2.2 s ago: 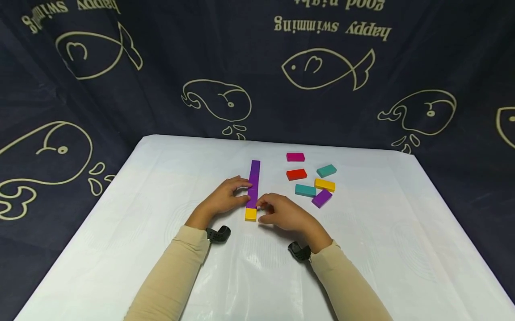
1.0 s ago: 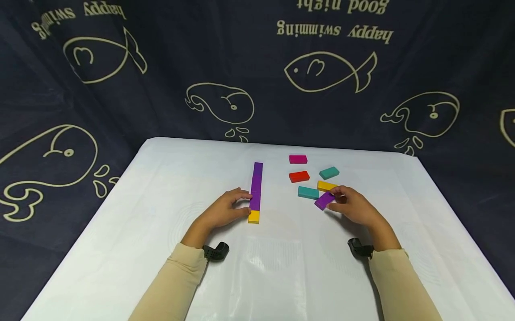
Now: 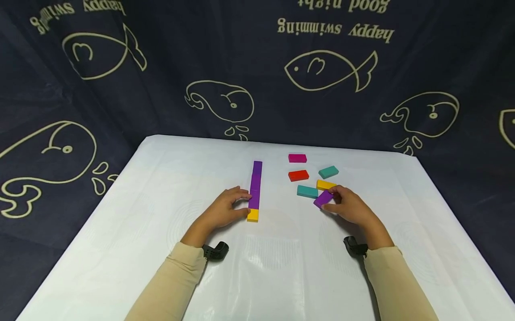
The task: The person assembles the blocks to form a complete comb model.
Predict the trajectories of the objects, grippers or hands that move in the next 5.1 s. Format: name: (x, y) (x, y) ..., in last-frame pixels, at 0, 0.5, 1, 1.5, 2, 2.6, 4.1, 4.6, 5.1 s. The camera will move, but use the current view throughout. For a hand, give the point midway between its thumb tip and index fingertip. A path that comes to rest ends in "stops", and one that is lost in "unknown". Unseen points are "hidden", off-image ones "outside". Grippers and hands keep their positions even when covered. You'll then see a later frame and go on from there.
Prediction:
purple block: (323, 199) (324, 199) (324, 199) (324, 200) (320, 200) (305, 202) (257, 217) (253, 227) (252, 234)
right hand: (327, 200) (327, 201) (327, 201) (328, 202) (325, 201) (309, 204) (259, 220) (255, 228) (253, 235)

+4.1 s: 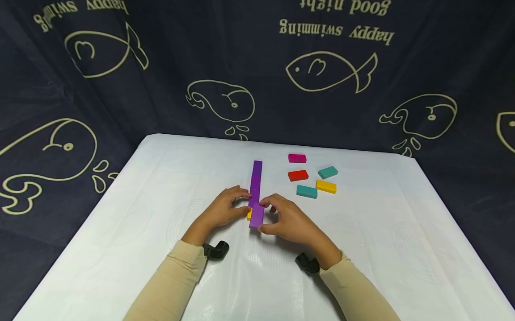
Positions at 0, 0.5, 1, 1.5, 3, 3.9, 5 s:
purple block: (257, 216) (253, 226) (251, 233) stops
right hand: (259, 219) (255, 227) (253, 234) (253, 235) (254, 233) (306, 192) (301, 195)

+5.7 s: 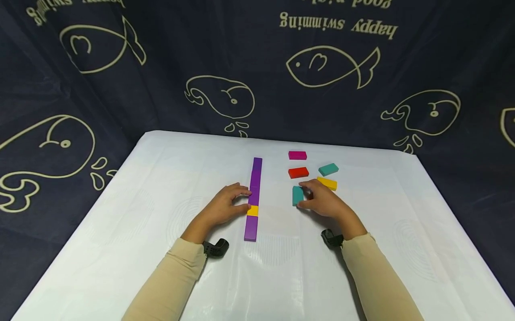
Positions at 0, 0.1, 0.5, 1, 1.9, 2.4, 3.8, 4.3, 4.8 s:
teal block: (298, 195) (298, 196) (297, 198) (296, 201) (277, 209) (264, 220) (253, 258) (252, 256) (250, 255)
right hand: (300, 195) (300, 197) (301, 200) (299, 201) (280, 211) (266, 224) (253, 262) stops

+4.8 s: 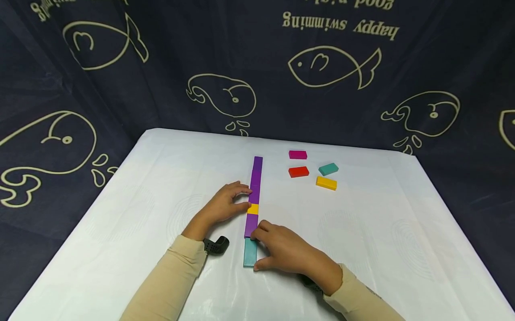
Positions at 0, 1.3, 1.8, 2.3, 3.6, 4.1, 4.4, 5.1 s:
left hand: (250, 200) (250, 200) (251, 197) (252, 185) (256, 176) stops
right hand: (252, 258) (258, 235) (285, 196) (329, 182) (334, 182) (334, 185) (334, 185) (331, 181)

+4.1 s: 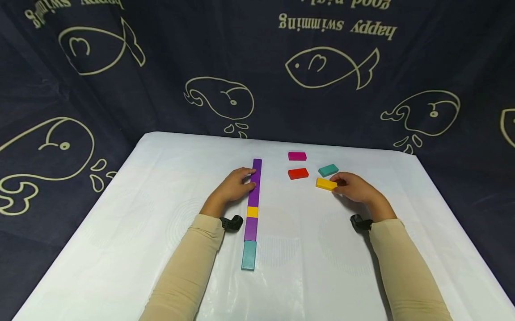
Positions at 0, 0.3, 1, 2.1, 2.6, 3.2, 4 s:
long yellow block: (326, 184) (326, 184) (322, 181) (294, 167) (283, 162) (274, 161) (270, 164)
right hand: (334, 187) (334, 187) (331, 182) (303, 169) (290, 163) (281, 162) (277, 164)

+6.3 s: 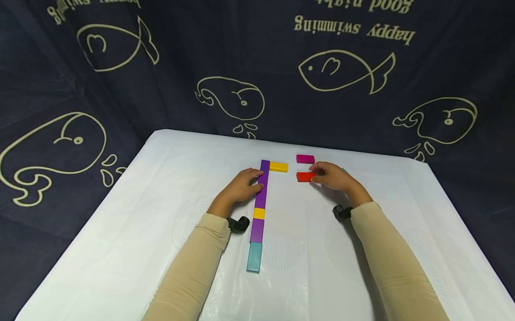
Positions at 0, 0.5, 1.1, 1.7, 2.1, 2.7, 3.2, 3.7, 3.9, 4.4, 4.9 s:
red block: (306, 177) (306, 177) (304, 175) (291, 173) (282, 174) (279, 176) stops
right hand: (312, 175) (313, 178) (311, 175) (297, 175) (288, 175) (284, 177) (283, 178) (283, 178) (283, 178) (283, 179) (300, 168)

